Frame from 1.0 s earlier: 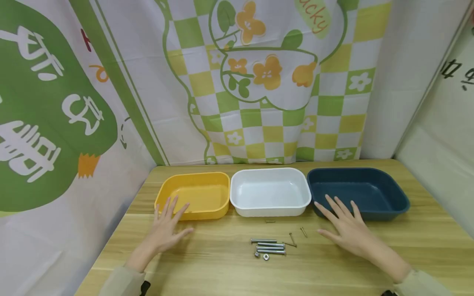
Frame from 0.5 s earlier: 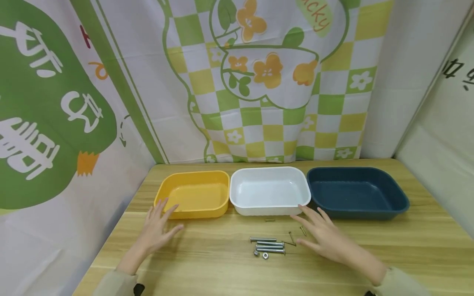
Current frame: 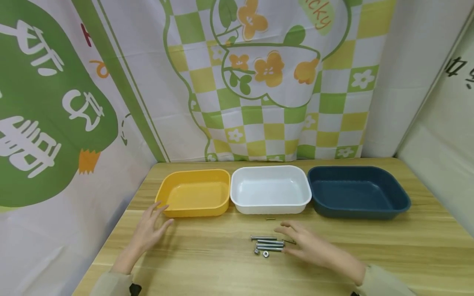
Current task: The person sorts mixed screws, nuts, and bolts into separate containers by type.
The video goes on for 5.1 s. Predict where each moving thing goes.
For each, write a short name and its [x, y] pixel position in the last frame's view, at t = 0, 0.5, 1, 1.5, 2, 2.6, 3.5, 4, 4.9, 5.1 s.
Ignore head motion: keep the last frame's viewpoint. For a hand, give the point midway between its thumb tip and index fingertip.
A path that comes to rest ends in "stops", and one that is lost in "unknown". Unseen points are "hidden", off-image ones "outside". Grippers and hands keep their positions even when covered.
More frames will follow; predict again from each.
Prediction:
silver hex nut: [266, 254] [266, 254] [266, 254] [265, 254] [266, 254] [264, 252] [247, 232] [237, 225] [221, 208] [219, 205]
right hand: [281, 238] [273, 251] [269, 254] [268, 254] [268, 253] [266, 250] [250, 231] [240, 224] [223, 208] [222, 205]

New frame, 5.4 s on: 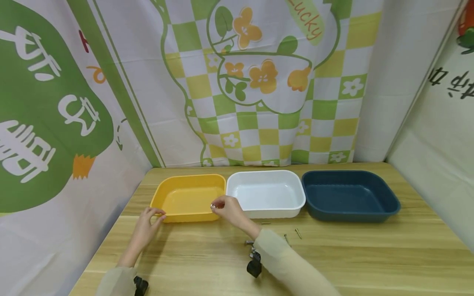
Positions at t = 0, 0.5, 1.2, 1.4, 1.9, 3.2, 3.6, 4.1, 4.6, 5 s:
silver hex nut: [213, 206] [204, 207] [192, 208] stops
right hand: [216, 206] [214, 205] [218, 208] [219, 210] [226, 218] [250, 243] [252, 250] stops

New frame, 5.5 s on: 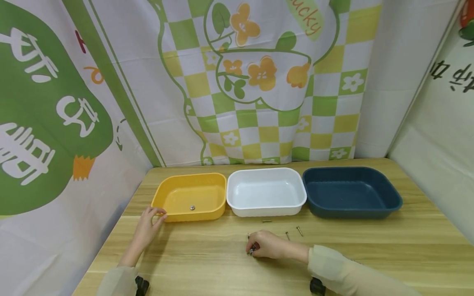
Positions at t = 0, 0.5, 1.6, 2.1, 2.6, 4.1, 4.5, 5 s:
silver hex nut: [251, 252] [250, 251] [243, 238] [239, 232] [236, 227] [218, 209] [215, 206] [214, 204]
right hand: [252, 251] [252, 249] [245, 237] [239, 230] [235, 226] [219, 208] [217, 204] [216, 203]

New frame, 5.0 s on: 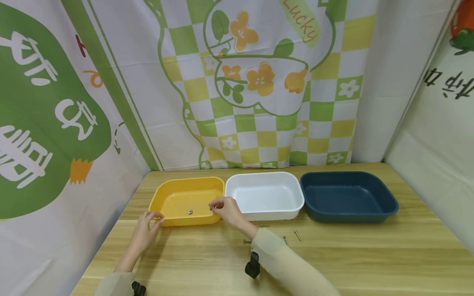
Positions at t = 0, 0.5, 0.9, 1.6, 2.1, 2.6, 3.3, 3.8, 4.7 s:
silver hex nut: [212, 207] [214, 199] [216, 193] stops
long silver bolt: [247, 242] [247, 242] [247, 242] [247, 242] [247, 242] [247, 242] [247, 242] [247, 242] [257, 240]
left hand: [168, 218] [168, 218] [169, 216] [186, 210] [202, 207] [217, 205] [236, 209] [241, 211] [241, 212]
right hand: [214, 207] [217, 207] [224, 209] [244, 215] [261, 217] [272, 223] [272, 233] [269, 235] [265, 239]

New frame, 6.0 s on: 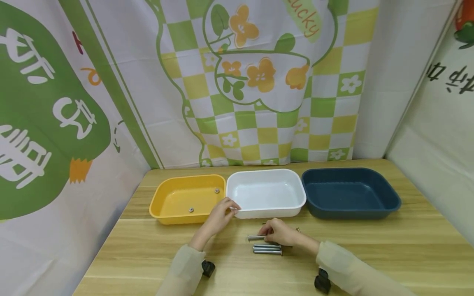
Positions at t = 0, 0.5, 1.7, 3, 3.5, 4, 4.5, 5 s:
long silver bolt: [260, 238] [259, 234] [264, 209] [269, 196] [270, 197] [271, 199] [272, 202] [274, 205]
right hand: [265, 236] [264, 232] [270, 209] [272, 196] [273, 194] unknown

